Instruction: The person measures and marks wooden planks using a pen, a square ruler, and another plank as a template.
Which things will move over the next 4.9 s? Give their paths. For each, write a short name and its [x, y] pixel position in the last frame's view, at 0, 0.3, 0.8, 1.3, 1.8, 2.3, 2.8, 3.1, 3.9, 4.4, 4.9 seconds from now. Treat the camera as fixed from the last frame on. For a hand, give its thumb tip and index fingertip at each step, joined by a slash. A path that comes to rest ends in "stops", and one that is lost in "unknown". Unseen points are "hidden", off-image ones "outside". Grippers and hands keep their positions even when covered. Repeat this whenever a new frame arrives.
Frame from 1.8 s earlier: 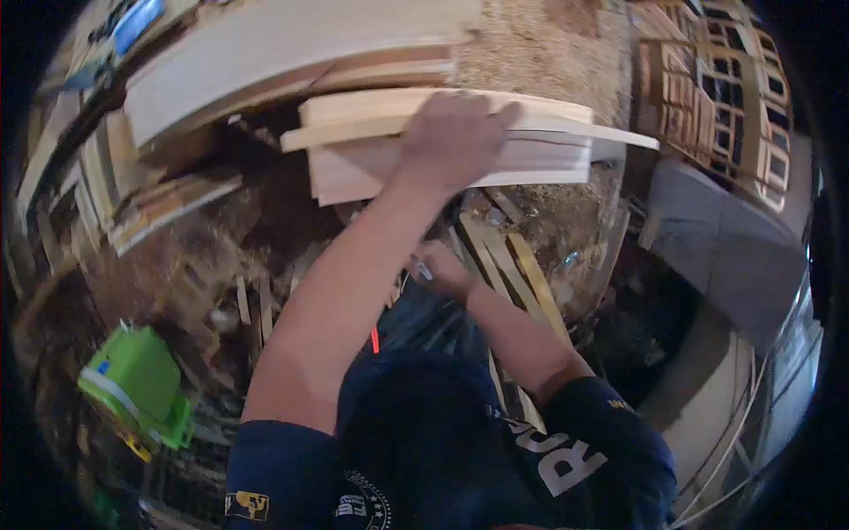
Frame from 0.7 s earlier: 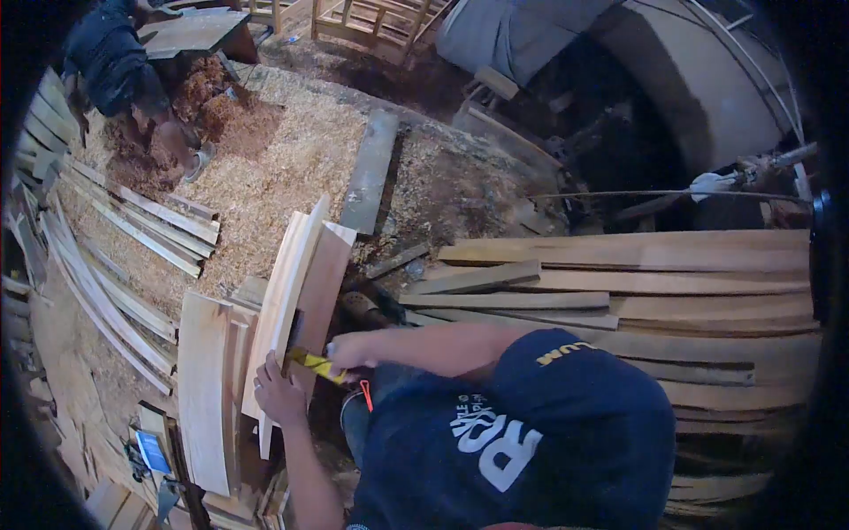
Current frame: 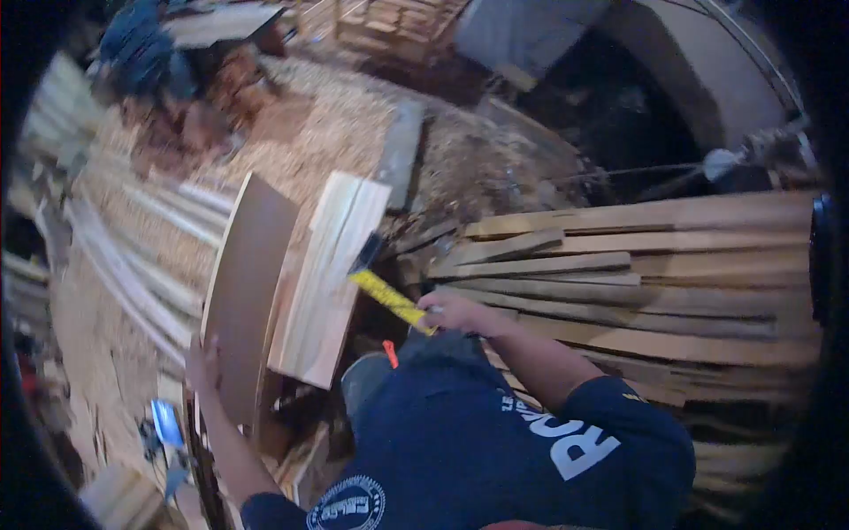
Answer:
clear ballpoint pen: [435, 310] [435, 310] [416, 303] [421, 257] [409, 222] [411, 223] [404, 208] [405, 207] [407, 172] [350, 162] [390, 183]
yellow square ruler with dark handle: [385, 294] [380, 296] [345, 305] [341, 282] [328, 204] [361, 206] [358, 196] stops
wide smooth pale plank: [247, 298] [241, 327] [239, 331] [233, 325] stops
left hand: [215, 338]/[202, 339] [209, 363]/[194, 364] [249, 336]/[222, 316] [317, 290]/[307, 291] [340, 202]/[319, 194] [398, 228]/[389, 201] [391, 225]/[383, 198] stops
right hand: [419, 323]/[418, 314] [418, 322]/[418, 314] [393, 316]/[397, 320] [399, 257]/[401, 272] [387, 217]/[387, 227] [398, 227]/[401, 222] [394, 215]/[393, 207] [394, 213]/[394, 208] [395, 177]/[399, 183] [336, 167]/[334, 168] [383, 185]/[387, 189]

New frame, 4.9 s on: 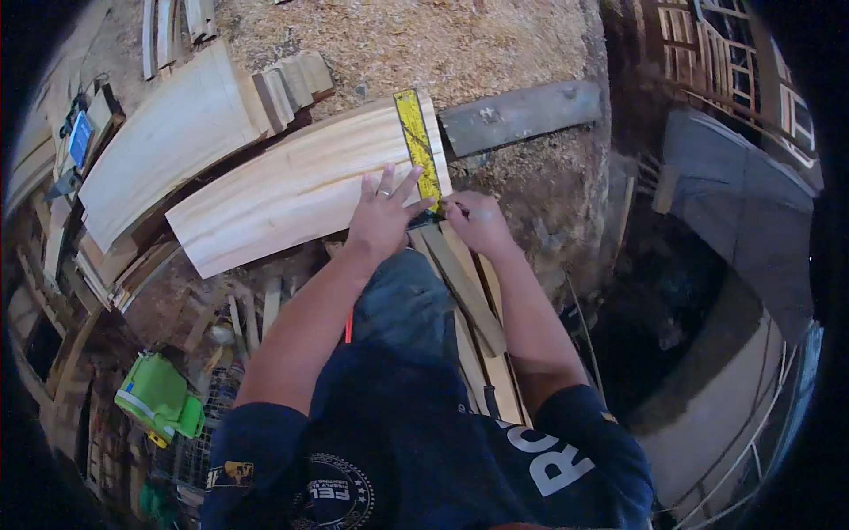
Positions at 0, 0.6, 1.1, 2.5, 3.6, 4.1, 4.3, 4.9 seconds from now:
clear ballpoint pen: [460, 208] [463, 223] [465, 232] [226, 254] [172, 250] [177, 274] [188, 270] [187, 274]
yellow square ruler with dark handle: [421, 152] [421, 153] [421, 156] [202, 244] [202, 244] [211, 250] [207, 238] [202, 244]
left hand: [400, 233]/[431, 201] [399, 236]/[431, 200] [403, 237]/[429, 202] [220, 266]/[234, 267] [220, 265]/[238, 276] [227, 263]/[239, 274] [235, 259]/[243, 274] [218, 274]/[239, 270]
right hand: [451, 204]/[450, 202] [438, 133]/[435, 125] [453, 231]/[451, 223] [226, 265]/[230, 256] [174, 264]/[181, 254] [183, 289]/[188, 283] [194, 285]/[196, 278] [191, 281]/[192, 276]

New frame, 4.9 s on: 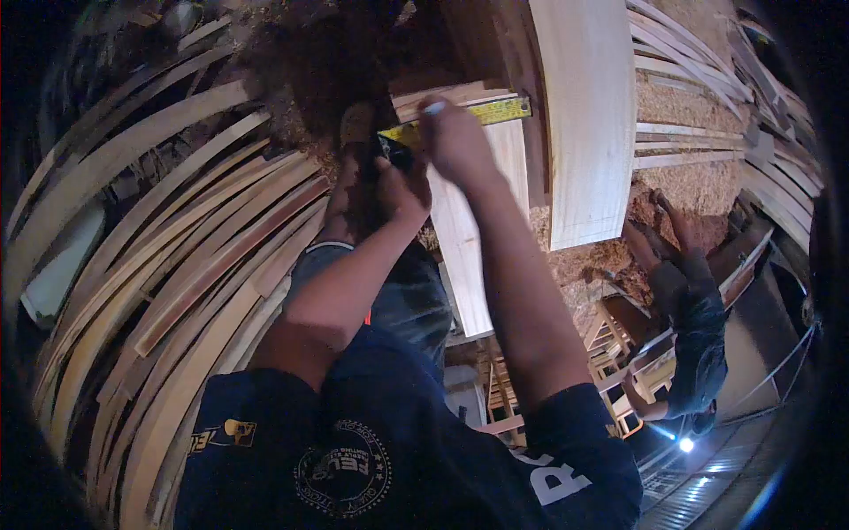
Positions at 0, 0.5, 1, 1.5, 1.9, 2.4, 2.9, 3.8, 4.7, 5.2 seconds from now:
clear ballpoint pen: [435, 109] [538, 79] [479, 160] hidden hidden hidden hidden hidden hidden hidden
yellow square ruler with dark handle: [451, 121] [445, 122] [445, 143] [502, 282] [477, 347] [504, 341] [495, 321] [498, 319] [420, 319] [402, 367]
wide pale plank with streaked grain: [467, 219] [467, 219] [467, 219] [482, 207] [469, 241] [500, 239] hidden outside outside outside
left hand: [412, 147]/[392, 155] [424, 155]/[382, 157] [422, 175]/[389, 167] [461, 149]/[458, 110] [427, 183]/[412, 149] [495, 219]/[491, 168] unknown
right hand: [425, 116]/[426, 111] [522, 88]/[522, 86] [477, 145]/[480, 120] [493, 300]/[510, 286] [465, 349]/[483, 346] [492, 342]/[506, 339] [482, 323]/[498, 318] [472, 309]/[498, 315] [395, 318]/[420, 321] [387, 364]/[391, 370]

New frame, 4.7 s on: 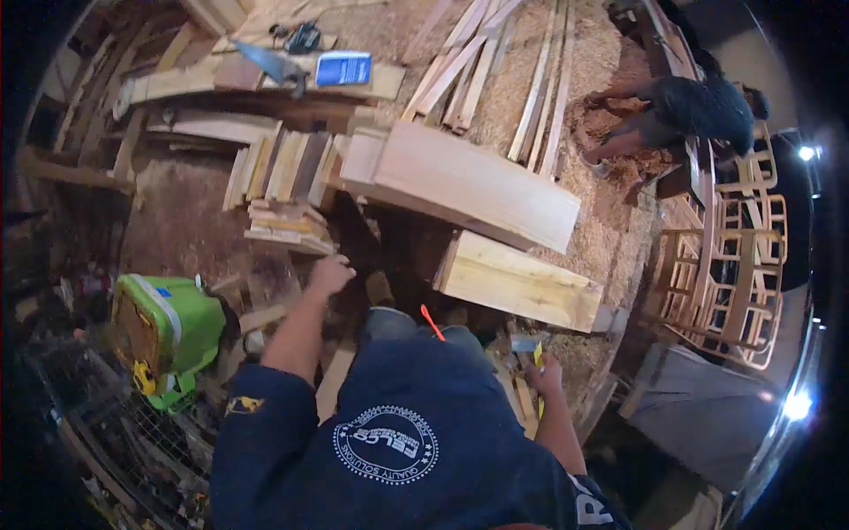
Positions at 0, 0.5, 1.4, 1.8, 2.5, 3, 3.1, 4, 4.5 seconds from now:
yellow square ruler with dark handle: [537, 355] [562, 384] [506, 404] [514, 393] [509, 373] [539, 402] [550, 409] [557, 304] [509, 213]
wide smooth pale plank: [478, 185] [478, 185] [481, 193] [477, 194] [509, 210] [555, 281] [559, 288] [550, 300] [545, 297]
left hand: [351, 274]/[345, 261] [460, 288]/[458, 275] [475, 165]/[470, 142] [489, 157]/[471, 150] [519, 196]/[503, 183] [570, 296]/[561, 285] [572, 303]/[566, 293] [504, 283]/[505, 279] [503, 280]/[504, 278]
right hand: [526, 365]/[539, 356] [558, 390]/[564, 392] [496, 405]/[508, 409] [504, 393]/[514, 391] [508, 378]/[515, 378] [539, 408]/[544, 406] [549, 415]/[553, 414] [559, 340]/[568, 327] [518, 238]/[526, 222]

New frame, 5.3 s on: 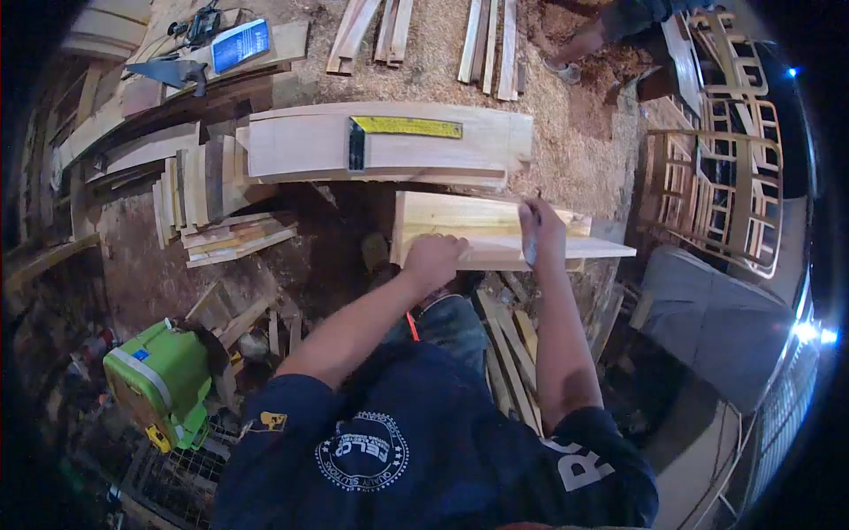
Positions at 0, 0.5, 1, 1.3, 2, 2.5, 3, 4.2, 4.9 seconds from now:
clear ballpoint pen: [532, 238] [493, 370] [495, 377] [518, 305] [472, 271] [439, 254] stops
wide smooth pale plank: [517, 249] [531, 248] [522, 239] [510, 230] [473, 220] [468, 227] stops
left hand: [454, 260]/[457, 249] [439, 246]/[443, 230] [427, 239]/[426, 226] [415, 233]/[412, 221] stops
right hand: [520, 207]/[526, 207] [485, 367]/[493, 368] [499, 370]/[500, 371] [508, 294]/[507, 287] [454, 265]/[454, 255] [421, 251]/[423, 242] [420, 245]/[420, 238] [418, 245]/[418, 238] [425, 248]/[424, 242]

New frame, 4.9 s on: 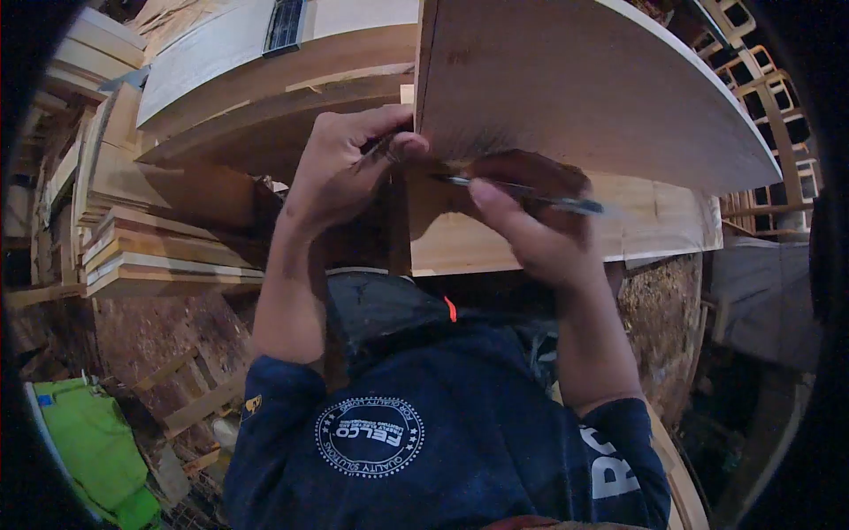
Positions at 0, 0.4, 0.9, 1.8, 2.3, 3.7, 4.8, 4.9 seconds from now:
clear ballpoint pen: [531, 195] [691, 253] [748, 261] [742, 227] [741, 222] [749, 225] hidden hidden
yellow square ruler with dark handle: [284, 24] [284, 24] hidden hidden hidden hidden outside outside
wide smooth pale plank: [584, 93] [584, 90] [580, 99] [568, 80] [572, 82] [571, 80] [561, 77] [560, 77]
left hand: [428, 140]/[422, 121] [426, 140]/[404, 133] [375, 153]/[352, 145] [340, 156]/[318, 131] [345, 148]/[324, 135] [339, 143]/[319, 127] [288, 9]/[235, 17] [274, 8]/[230, 10]
right hand: [478, 187]/[472, 175] [671, 232]/[668, 224] [735, 238]/[734, 236] [730, 215]/[727, 212] [729, 213]/[725, 207] [739, 208]/[734, 202] [745, 173]/[738, 203] [747, 176]/[738, 203]

